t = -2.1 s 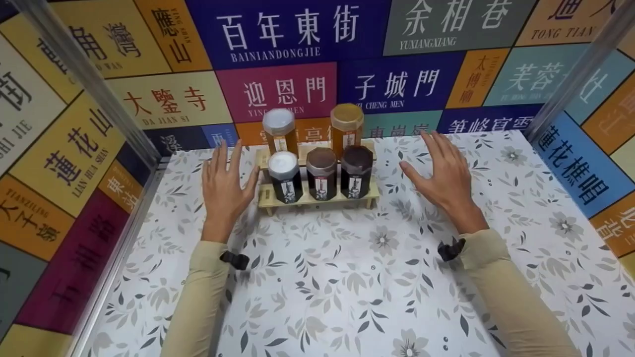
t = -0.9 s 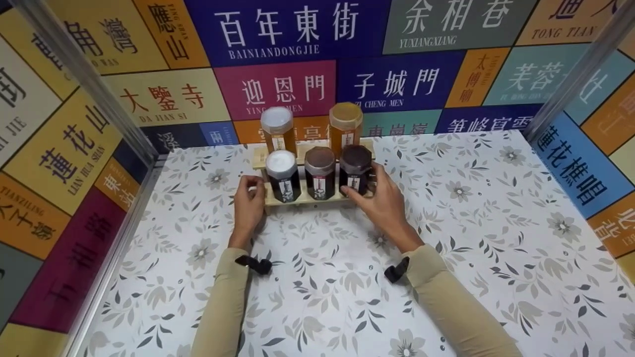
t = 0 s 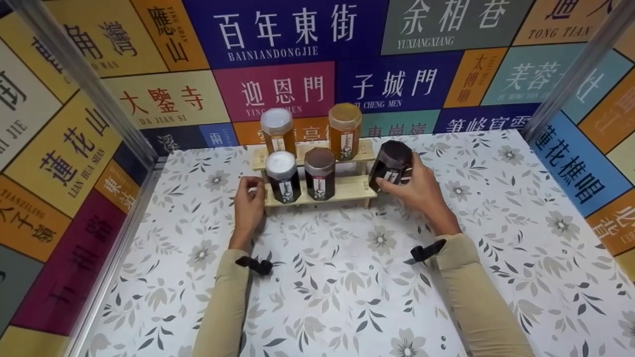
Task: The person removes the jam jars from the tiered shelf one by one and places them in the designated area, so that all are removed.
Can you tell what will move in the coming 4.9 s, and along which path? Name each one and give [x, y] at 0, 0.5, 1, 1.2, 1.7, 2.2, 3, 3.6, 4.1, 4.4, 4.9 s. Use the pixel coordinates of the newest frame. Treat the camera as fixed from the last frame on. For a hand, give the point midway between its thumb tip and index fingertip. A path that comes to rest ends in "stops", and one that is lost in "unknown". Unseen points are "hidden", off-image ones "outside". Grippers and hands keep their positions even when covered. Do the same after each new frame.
dark red jam jar with brown lid: [319, 175] [319, 175] [319, 175] [319, 175] [319, 175] [319, 175] [320, 173] [333, 178] [363, 178] [388, 172] [421, 174]
right hand: [395, 164] [406, 170] [401, 160] [398, 157] [397, 152] [381, 153] [327, 172] [338, 179] [368, 177] [393, 172] [425, 172]

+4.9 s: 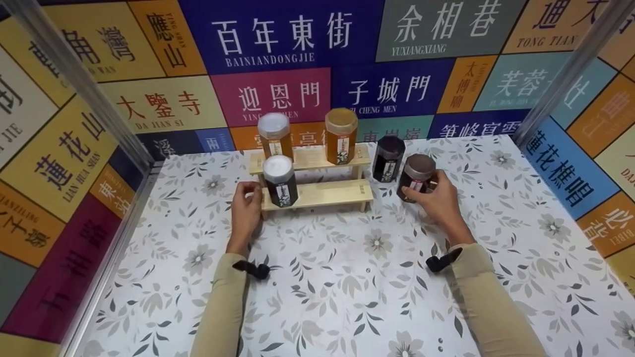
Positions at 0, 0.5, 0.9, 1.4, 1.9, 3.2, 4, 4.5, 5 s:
dark red jam jar with brown lid: [416, 178] [419, 167] [418, 161] stops
dark jam jar with white lid: [281, 181] [281, 181] [281, 181] [281, 181] [281, 181] [281, 181] [281, 181] [286, 185] [311, 196]
right hand: [420, 176] [423, 167] [423, 161] [422, 159] [422, 159] [312, 177] [289, 178] [293, 181] [316, 193]

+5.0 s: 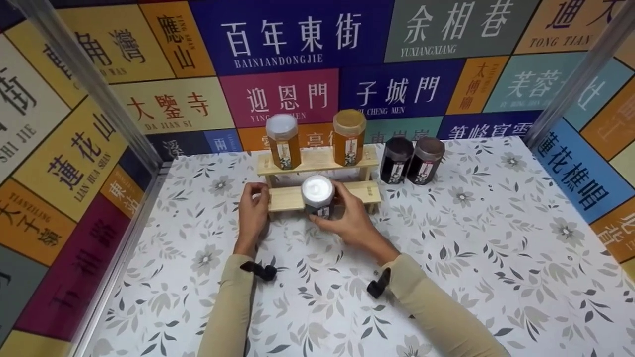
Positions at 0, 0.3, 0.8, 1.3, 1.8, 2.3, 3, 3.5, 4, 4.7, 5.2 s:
dark jam jar with white lid: [319, 197] [346, 195] [400, 180] [436, 178] [456, 176] [456, 164] stops
right hand: [323, 195] [349, 192] [404, 175] [440, 171] [460, 170] [461, 162] [460, 162] [462, 161] [466, 136] [370, 143] [353, 140]

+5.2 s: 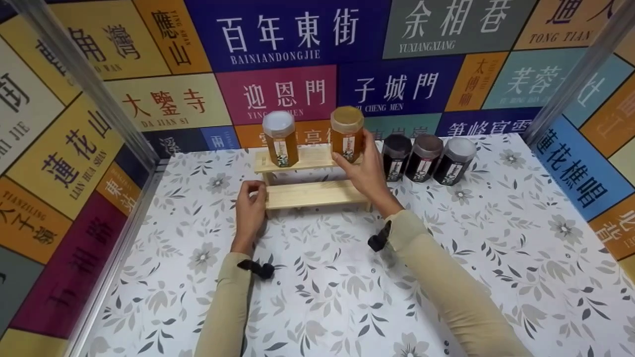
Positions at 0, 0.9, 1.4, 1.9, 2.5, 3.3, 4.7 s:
amber jam jar with yellow lid: [347, 135] [364, 148] [402, 157] [417, 174] [417, 181] [415, 177] [414, 177]
right hand: [350, 137] [368, 150] [405, 159] [420, 172] [421, 180] [418, 177] [429, 151]

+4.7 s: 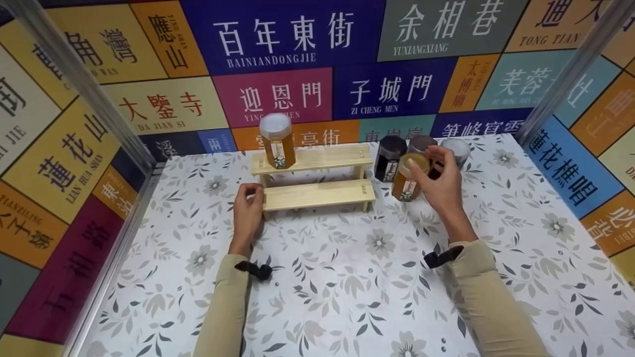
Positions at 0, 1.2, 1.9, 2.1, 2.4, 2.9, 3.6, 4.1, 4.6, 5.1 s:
amber jam jar with white lid: [278, 141] [278, 141] [279, 140] [279, 141] [280, 142] [298, 150] [349, 165] [396, 161] [445, 157] [466, 159]
right hand: [424, 151] [312, 155] [292, 144] [288, 142] [287, 145] [305, 152] [355, 166] [402, 165] [448, 159] [470, 160]

